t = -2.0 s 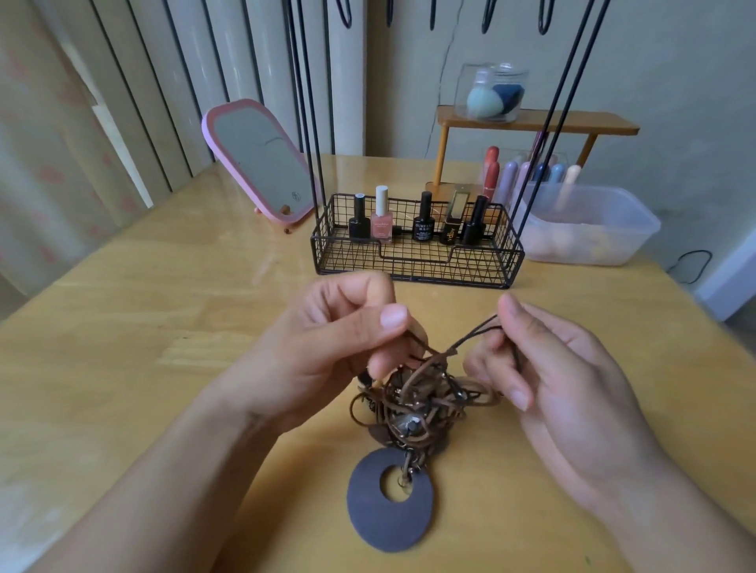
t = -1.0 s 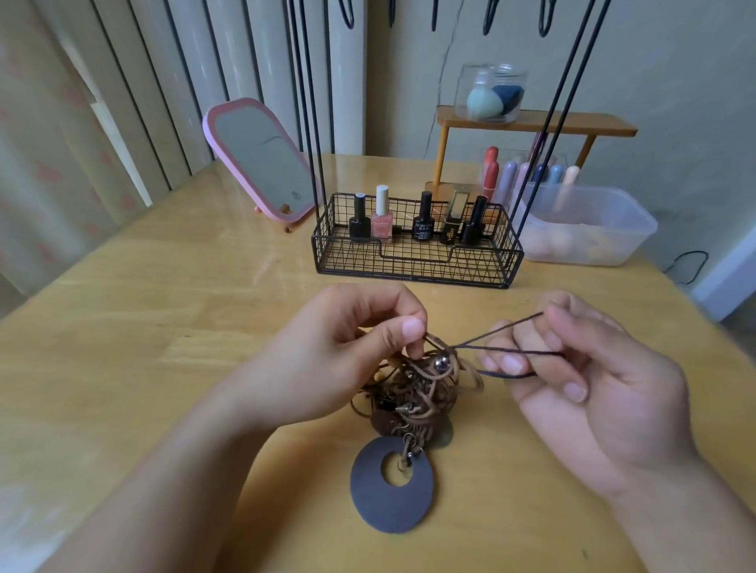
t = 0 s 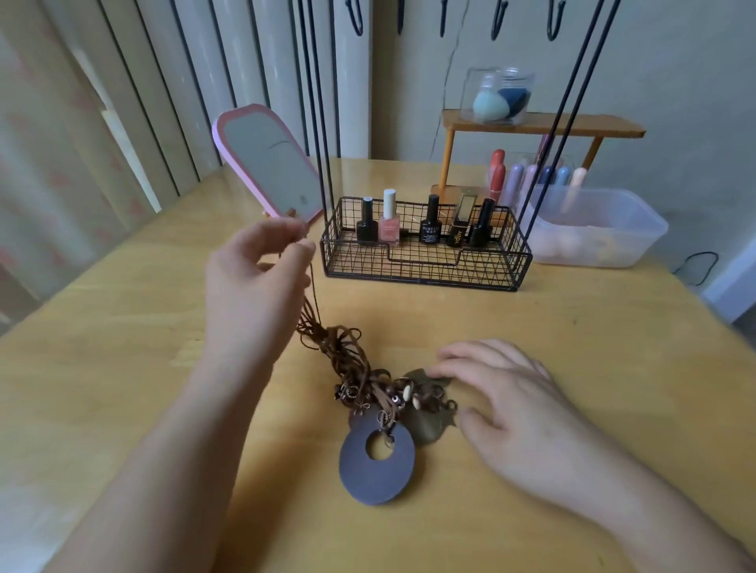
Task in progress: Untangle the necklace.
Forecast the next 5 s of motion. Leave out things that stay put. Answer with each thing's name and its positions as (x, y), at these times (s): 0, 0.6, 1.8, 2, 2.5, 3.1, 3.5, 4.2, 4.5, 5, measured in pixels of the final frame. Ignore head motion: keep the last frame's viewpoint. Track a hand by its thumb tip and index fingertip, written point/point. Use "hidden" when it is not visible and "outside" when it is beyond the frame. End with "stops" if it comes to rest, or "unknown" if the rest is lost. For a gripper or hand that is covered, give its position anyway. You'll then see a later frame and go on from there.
tangled bunch of cord necklaces with pendants: (376, 402) (416, 399) (429, 408) (429, 411) (442, 414) (434, 406) (445, 407) (452, 397) (447, 393) (478, 386)
left hand: (302, 239)/(307, 228) (394, 395)/(401, 372) (439, 367)/(452, 349) (463, 377)/(466, 312) (464, 368)/(462, 360) (459, 343)/(457, 345) (453, 338)/(458, 319) (425, 299)/(429, 326) (409, 279)/(412, 303) (436, 320)/(411, 347)
right hand: (461, 410)/(417, 369) (468, 354)/(470, 370) (473, 366)/(476, 347) (474, 364)/(482, 351) (488, 368)/(492, 343) (465, 367)/(471, 361) (514, 323)/(487, 341) (514, 325)/(491, 330) (461, 381)/(452, 324) (505, 341)/(488, 297)

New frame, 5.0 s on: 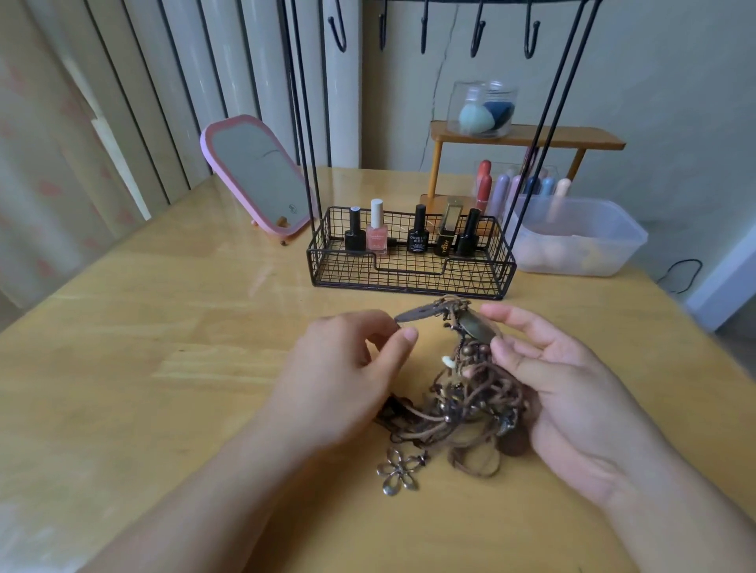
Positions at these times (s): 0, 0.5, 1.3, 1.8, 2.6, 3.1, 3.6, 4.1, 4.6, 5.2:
tangled bunch of cord necklaces with pendants: (458, 396) (456, 365) (429, 369) (424, 380) (442, 383) (444, 394) (433, 402) (428, 399) (432, 403) (428, 409)
left hand: (418, 330)/(393, 357) (413, 310)/(411, 370) (365, 302)/(355, 342) (404, 394)/(420, 374) (433, 362)/(429, 378) (442, 383)/(451, 369) (425, 370)/(440, 373) (431, 352)/(439, 359) (437, 355)/(453, 359) (429, 353)/(444, 360)
right hand: (484, 351)/(468, 307) (510, 334)/(506, 301) (514, 335)/(517, 375) (453, 428)/(453, 412) (461, 365)/(459, 356) (463, 353)/(464, 342) (464, 366)/(453, 348) (443, 380)/(458, 348) (452, 369)/(460, 358) (430, 385)/(438, 356)

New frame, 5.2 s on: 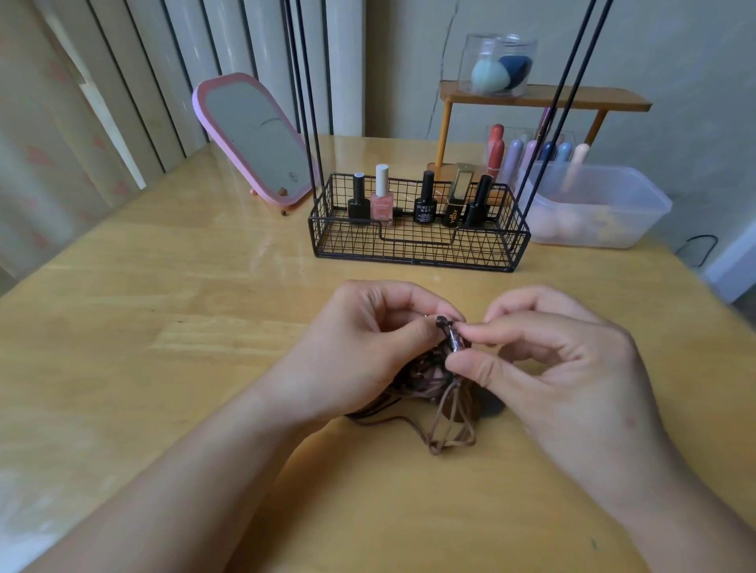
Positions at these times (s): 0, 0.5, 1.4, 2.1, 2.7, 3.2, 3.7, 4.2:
tangled bunch of cord necklaces with pendants: (439, 380) (458, 393) (473, 435) (461, 422) (486, 420) (468, 403) (454, 402) (453, 404)
left hand: (440, 324)/(456, 330) (461, 327)/(473, 328) (432, 378)/(434, 362) (443, 475)/(468, 362) (497, 410)/(495, 398) (488, 357)/(484, 361) (466, 360)/(470, 312) (456, 362)/(483, 318)
right hand: (443, 356)/(451, 325) (450, 367)/(472, 341) (554, 368)/(514, 416) (508, 455)/(496, 415) (527, 389)/(510, 338) (518, 379)/(510, 320) (498, 379)/(483, 335) (523, 330)/(520, 322)

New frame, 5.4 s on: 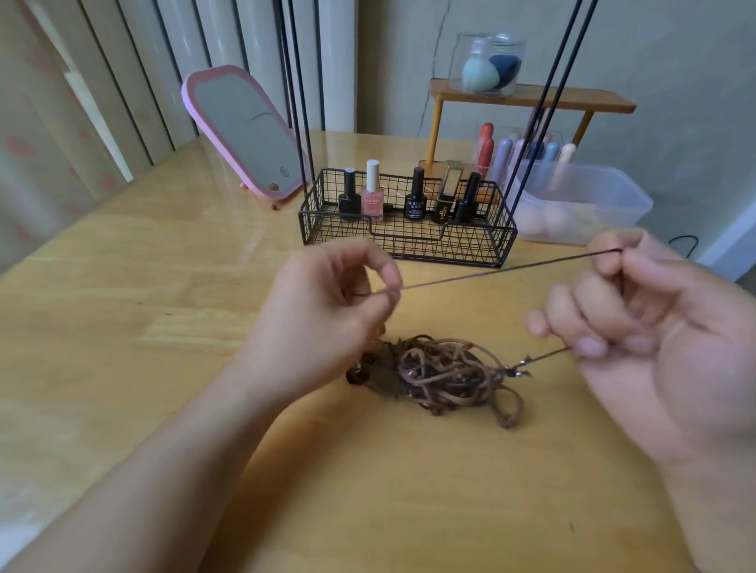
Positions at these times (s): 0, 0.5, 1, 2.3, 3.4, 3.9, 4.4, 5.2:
tangled bunch of cord necklaces with pendants: (443, 372) (440, 360) (437, 347) (434, 361) (441, 361) (429, 376) (469, 344) (479, 432)

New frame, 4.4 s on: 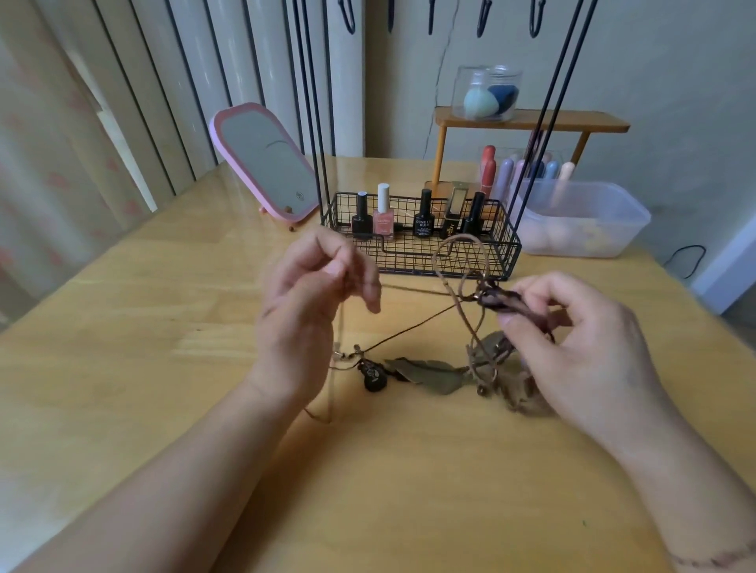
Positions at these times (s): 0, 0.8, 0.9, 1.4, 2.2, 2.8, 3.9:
tangled bunch of cord necklaces with pendants: (478, 348) (491, 434) (497, 431) (485, 440) (485, 439) (475, 431) (476, 400)
left hand: (347, 273)/(355, 278) (323, 383)/(332, 358) (312, 368)/(323, 357) (362, 384)/(359, 371) (403, 354)/(408, 352) (321, 187)/(322, 204) (452, 348)/(456, 360)
right hand: (496, 319)/(536, 331) (502, 407)/(514, 392) (533, 409)/(561, 392) (433, 413)/(439, 368) (511, 447)/(506, 438) (433, 353)/(429, 360) (470, 332)/(471, 342)

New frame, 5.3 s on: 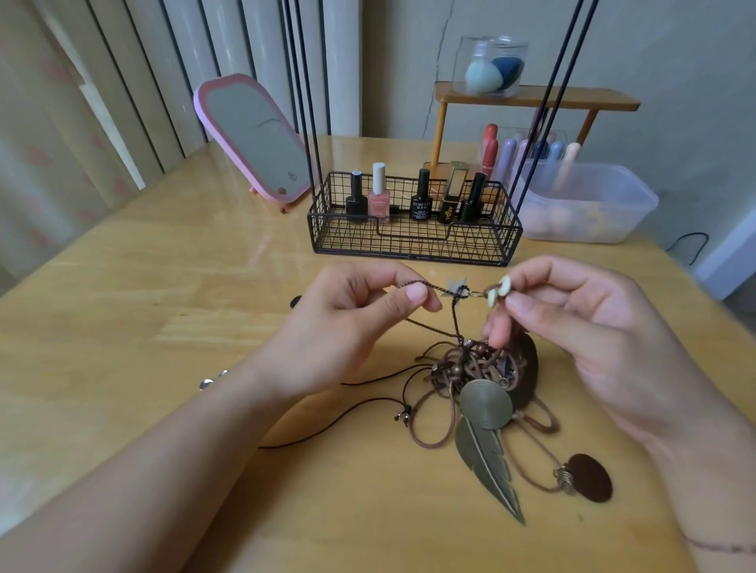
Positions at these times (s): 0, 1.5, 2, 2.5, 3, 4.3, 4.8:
tangled bunch of cord necklaces with pendants: (482, 384) (454, 386) (468, 363) (471, 364) (475, 353) (526, 360) (521, 378)
left hand: (430, 284)/(437, 307) (348, 238)/(259, 288) (446, 356)/(426, 333) (467, 357)/(446, 356) (456, 371)/(443, 345) (317, 256)/(317, 269) (346, 323)/(393, 270)
right hand: (507, 299)/(495, 302) (430, 353)/(447, 351) (479, 341)/(484, 334) (457, 308)/(502, 331) (471, 286)/(518, 319) (546, 331)/(539, 297) (510, 358)/(481, 295)

